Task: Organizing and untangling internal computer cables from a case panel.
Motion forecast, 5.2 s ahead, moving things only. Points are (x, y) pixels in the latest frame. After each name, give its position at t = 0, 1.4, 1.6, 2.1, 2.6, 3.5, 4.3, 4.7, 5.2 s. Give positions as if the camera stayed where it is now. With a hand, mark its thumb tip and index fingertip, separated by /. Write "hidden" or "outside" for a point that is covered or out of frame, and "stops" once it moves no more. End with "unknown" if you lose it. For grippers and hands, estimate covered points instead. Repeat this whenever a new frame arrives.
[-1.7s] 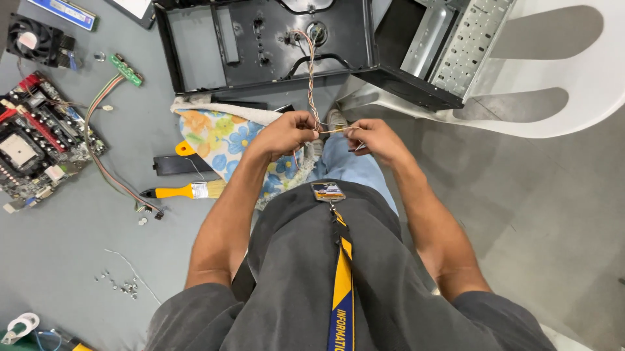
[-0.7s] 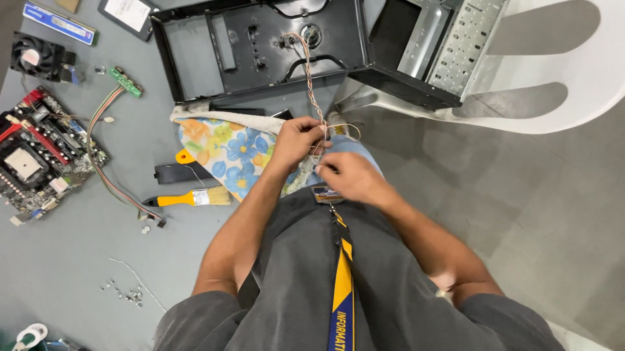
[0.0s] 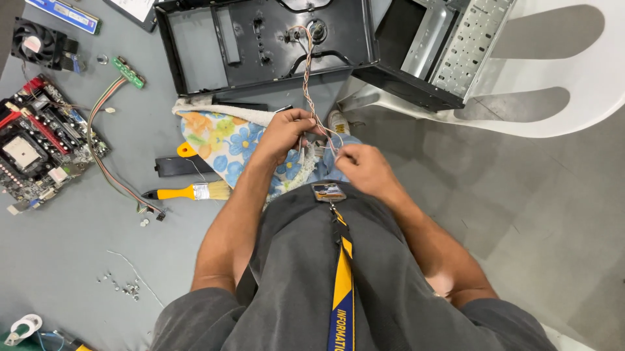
left hand: (314, 122)/(317, 120) (324, 133)/(324, 124) (321, 134)/(323, 126) (307, 132)/(315, 131) (313, 133)/(312, 132) (322, 129)/(321, 127) (320, 121)/(322, 120) (326, 126)/(322, 123) (327, 137)/(322, 125)
right hand: (339, 161)/(336, 163) (333, 137)/(326, 134) (330, 138)/(324, 134) (319, 129)/(317, 129) (317, 130)/(316, 131) (328, 134)/(326, 128) (350, 156)/(343, 153) (325, 169)/(322, 174) (330, 133)/(325, 132)

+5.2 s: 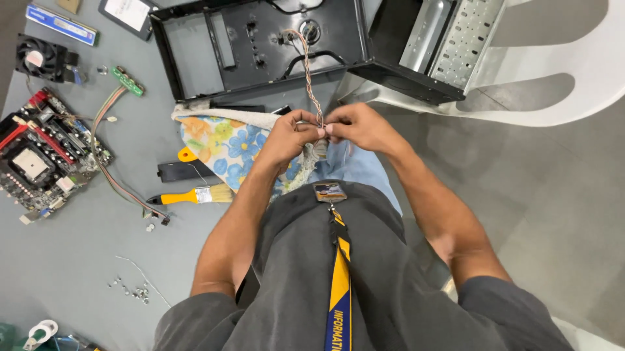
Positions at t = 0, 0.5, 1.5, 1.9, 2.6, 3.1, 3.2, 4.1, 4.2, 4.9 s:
left hand: (326, 135)/(320, 123) (320, 139)/(311, 121) (324, 148)/(314, 142) (315, 134)/(316, 130) (326, 137)/(328, 138) (330, 132)/(332, 131) (332, 131)/(333, 129) (322, 149)/(325, 133) (317, 146)/(321, 125) (309, 152)/(309, 151)
right hand: (328, 131)/(323, 130) (319, 131)/(320, 131) (314, 141)/(316, 132) (323, 137)/(318, 130) (332, 135)/(329, 126) (348, 145)/(344, 138) (335, 157)/(332, 148) (326, 142)/(328, 144) (323, 137)/(323, 142) (315, 137)/(314, 137)

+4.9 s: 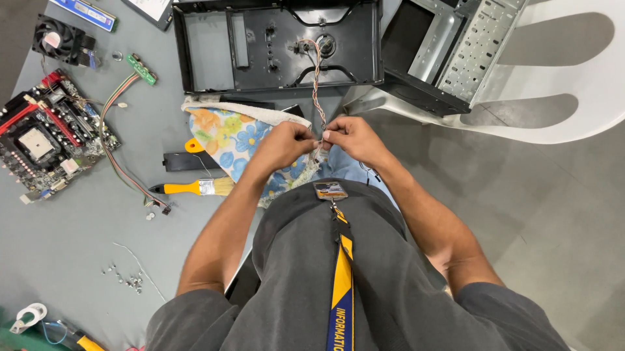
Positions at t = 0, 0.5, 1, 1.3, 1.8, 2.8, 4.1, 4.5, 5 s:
twisted orange and white wire bundle: (320, 111) (330, 112) (331, 114) (336, 116) (325, 112) (323, 113) (328, 112) stops
left hand: (316, 149)/(316, 148) (318, 149)/(318, 155) (320, 151)/(323, 159) (318, 144)/(316, 159) (328, 142)/(332, 132) (327, 138)/(326, 140) (332, 141)/(331, 136) (330, 144)/(331, 134) (318, 144)/(326, 148)
right hand: (323, 134)/(322, 135) (329, 131)/(332, 130) (330, 136)/(332, 136) (335, 132)/(342, 132) (327, 132)/(329, 137) (339, 142)/(337, 139) (331, 137)/(328, 135) (331, 139)/(332, 142) (326, 133)/(331, 139)

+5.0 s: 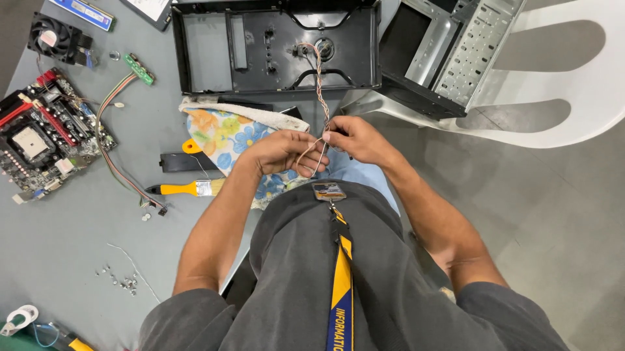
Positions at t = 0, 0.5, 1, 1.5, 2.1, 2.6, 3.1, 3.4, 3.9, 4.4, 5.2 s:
left hand: (316, 146)/(324, 150) (294, 153)/(301, 147) (286, 135)/(291, 102) (318, 134)/(324, 136) (325, 143)/(323, 139) (327, 142)/(329, 139) (325, 145)/(330, 142) (324, 147)/(327, 143) (334, 135)/(335, 131) (324, 133)/(327, 130) (310, 122)/(312, 118)
right hand: (324, 136)/(329, 141) (328, 136)/(329, 140) (332, 133)/(334, 137) (328, 131)/(330, 134) (331, 132)/(334, 140) (347, 138)/(340, 132) (343, 139)/(338, 138) (332, 139)/(331, 140) (327, 168)/(318, 156) (365, 135)/(357, 126) (342, 138)/(341, 147)

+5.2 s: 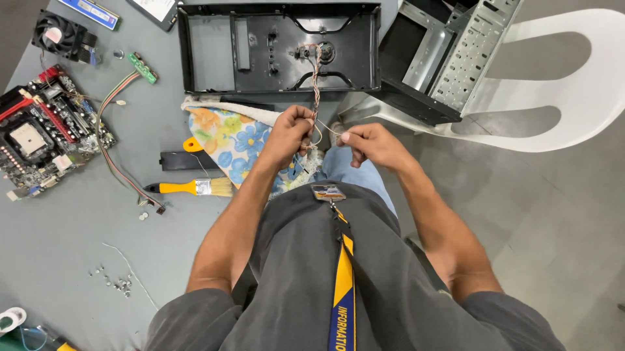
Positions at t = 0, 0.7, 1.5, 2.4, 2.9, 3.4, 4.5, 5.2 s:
twisted orange and white wire bundle: (316, 107) (315, 109) (316, 100) (308, 110) (319, 107) (297, 89) (274, 106) (267, 94)
left hand: (310, 122)/(312, 118) (310, 119)/(311, 115) (313, 103)/(314, 97) (304, 114)/(304, 110) (316, 119)/(315, 113) (293, 100)/(294, 96) (280, 77)/(282, 77) (270, 109)/(271, 110)
right hand: (342, 137)/(341, 147) (321, 143)/(325, 153) (334, 136)/(336, 139) (324, 164)/(331, 184) (315, 177)/(335, 183) (333, 143)/(351, 146) (282, 70)/(287, 74) (267, 71)/(266, 81)

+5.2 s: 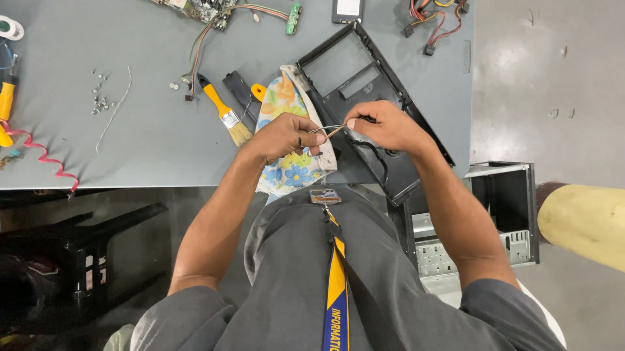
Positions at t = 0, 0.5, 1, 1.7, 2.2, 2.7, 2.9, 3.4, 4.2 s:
twisted orange and white wire bundle: (334, 131) (328, 148) (320, 156) (306, 155) (344, 142) (361, 150) (358, 150) (363, 150) (368, 154)
thin gray twist tie: (245, 109) (245, 109) (245, 109) (236, 90) (343, 155) (347, 159) (345, 158) (358, 159) (362, 159)
left hand: (325, 141)/(324, 140) (330, 160)/(336, 153) (318, 157)/(324, 163) (306, 153)/(313, 153) (328, 150)/(335, 154) (347, 159)/(338, 153) (345, 158)/(344, 152) (349, 155)/(352, 152) (356, 160)/(358, 156)
right hand: (351, 120)/(343, 123) (339, 138)/(344, 147) (317, 147)/(320, 143) (239, 100)/(246, 99) (346, 162)/(345, 161) (347, 161)/(342, 154) (348, 161)/(348, 151) (360, 175)/(370, 157) (367, 164)/(365, 164)

